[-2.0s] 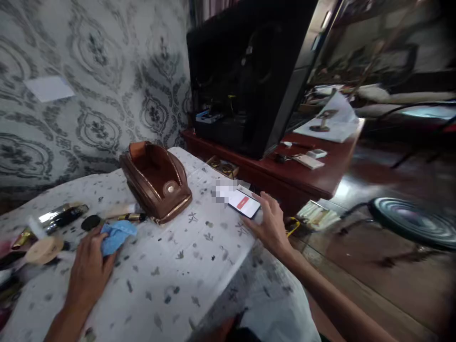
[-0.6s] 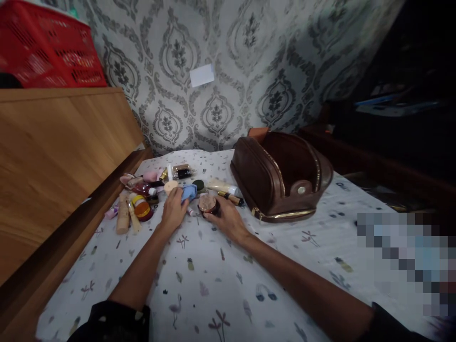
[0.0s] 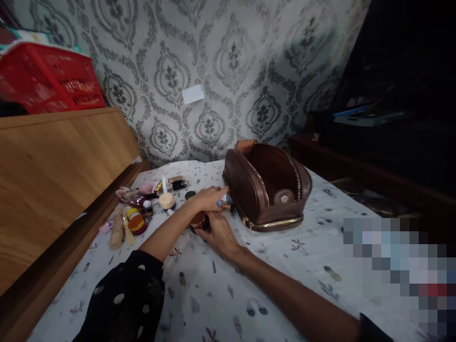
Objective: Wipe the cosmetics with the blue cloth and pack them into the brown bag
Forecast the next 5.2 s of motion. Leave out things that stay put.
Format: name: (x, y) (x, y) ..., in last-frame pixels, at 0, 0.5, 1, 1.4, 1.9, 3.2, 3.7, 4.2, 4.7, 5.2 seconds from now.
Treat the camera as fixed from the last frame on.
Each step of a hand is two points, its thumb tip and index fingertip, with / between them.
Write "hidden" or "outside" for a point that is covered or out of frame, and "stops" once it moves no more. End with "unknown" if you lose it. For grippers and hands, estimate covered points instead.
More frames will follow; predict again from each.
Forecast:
blue cloth: (223, 199) (180, 195) (170, 217) (205, 215) (196, 211) (193, 216) (195, 213) (193, 214) (193, 216) (188, 213)
dark red jar with shiny lid: (199, 221) (197, 219) (199, 219) (208, 223) (202, 222) (200, 224) (206, 219) (207, 218) (209, 217) (205, 221)
gold and black cosmetic tube: (229, 207) (208, 188) stops
left hand: (221, 209)/(229, 192) (187, 184)/(190, 182) (173, 201)/(176, 200) (204, 218)/(209, 210) (191, 212)/(195, 209) (198, 217)/(195, 215) (199, 220)/(195, 210) (198, 220)/(193, 210) (197, 219)/(194, 211) (191, 213)/(190, 205)
right hand: (198, 228)/(200, 212) (197, 229)/(200, 213) (196, 228)/(198, 215) (200, 228)/(202, 219) (198, 231)/(199, 217) (193, 237)/(196, 206) (194, 234)/(204, 201) (194, 230)/(202, 204) (195, 229)/(200, 209) (196, 229)/(200, 211)

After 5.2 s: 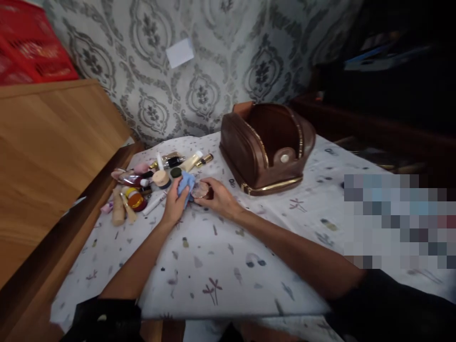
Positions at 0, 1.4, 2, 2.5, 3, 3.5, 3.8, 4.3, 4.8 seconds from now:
left hand: (189, 185)/(187, 178) (193, 190)/(190, 191) (191, 190)/(195, 187) stops
right hand: (195, 199)/(198, 182) (197, 191)/(197, 181) (203, 184)/(201, 177) (203, 185)/(204, 180) (203, 187)/(203, 177) (201, 190)/(204, 181) (204, 183)/(208, 185) (204, 184)/(205, 182) (204, 187)/(203, 178)

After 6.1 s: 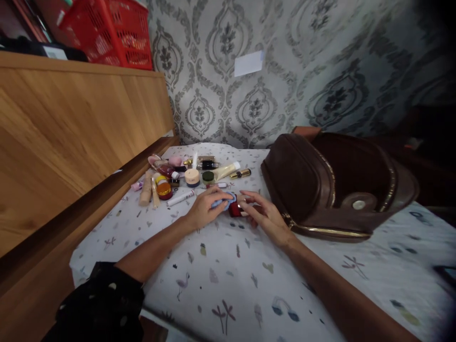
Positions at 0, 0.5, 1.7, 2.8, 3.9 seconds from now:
blue cloth: (224, 201) (231, 207) (232, 205) (228, 203) (220, 202)
left hand: (228, 201)/(235, 199) (234, 210)/(240, 208) (235, 212)/(242, 209) (233, 205)/(237, 201) (228, 193)/(228, 194)
right hand: (240, 202)/(239, 193) (242, 199)/(242, 194) (245, 197)/(242, 195) (250, 194)/(242, 200) (243, 203)/(239, 190)

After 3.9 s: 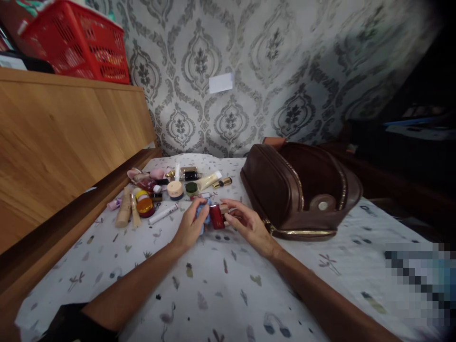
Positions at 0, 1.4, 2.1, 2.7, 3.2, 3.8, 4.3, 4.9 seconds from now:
blue cloth: (203, 215) hidden hidden hidden hidden (252, 187) (212, 209) (186, 195)
dark red jar with shiny lid: (218, 215) (327, 129) (267, 167) (266, 169) hidden hidden hidden hidden
left hand: (210, 205)/(210, 206) (263, 171)/(287, 164) (258, 178)/(277, 170) (259, 180)/(278, 170) (260, 180)/(279, 170) (248, 183)/(260, 165) (211, 207)/(212, 208) (182, 195)/(186, 187)
right hand: (225, 214)/(220, 201) (346, 117)/(326, 123) (264, 170)/(269, 166) (261, 175)/(270, 165) unknown

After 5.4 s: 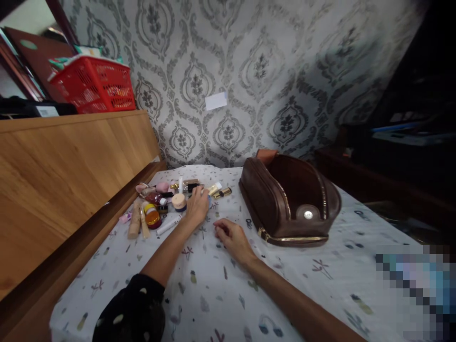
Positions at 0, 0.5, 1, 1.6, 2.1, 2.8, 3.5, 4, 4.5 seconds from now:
blue cloth: (210, 202) (186, 198) (186, 197) (157, 185) (165, 182) (165, 187) (170, 196) (173, 210) (193, 214)
round pink compact: (163, 186) (163, 186) (163, 186) hidden hidden (172, 185) (173, 203) (170, 221) (192, 231)
left hand: (205, 198)/(209, 194) (184, 195)/(184, 193) (181, 196)/(185, 195) (157, 181)/(156, 181) (167, 180)/(162, 181) (167, 179)/(164, 177) (176, 188)/(174, 189) (175, 205)/(174, 209) (199, 216)/(201, 218)

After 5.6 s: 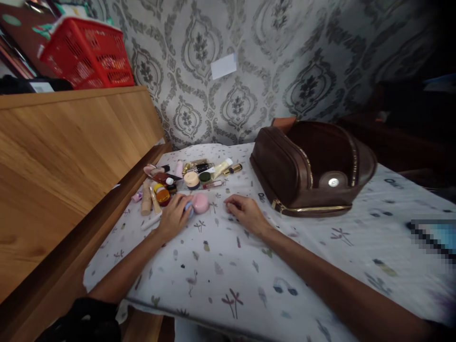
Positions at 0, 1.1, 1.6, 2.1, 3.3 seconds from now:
blue cloth: (189, 207) (194, 193) (202, 205) (213, 215) (223, 204)
round pink compact: (201, 203) (201, 204) (219, 213) stops
left hand: (190, 207)/(193, 199) (197, 190)/(201, 188) (209, 200)/(206, 199) (216, 214)/(220, 215) (219, 208)/(228, 211)
right hand: (228, 206)/(224, 206) (224, 208)/(220, 200) (213, 229)/(217, 189) (216, 224)/(219, 187) (216, 223)/(221, 185)

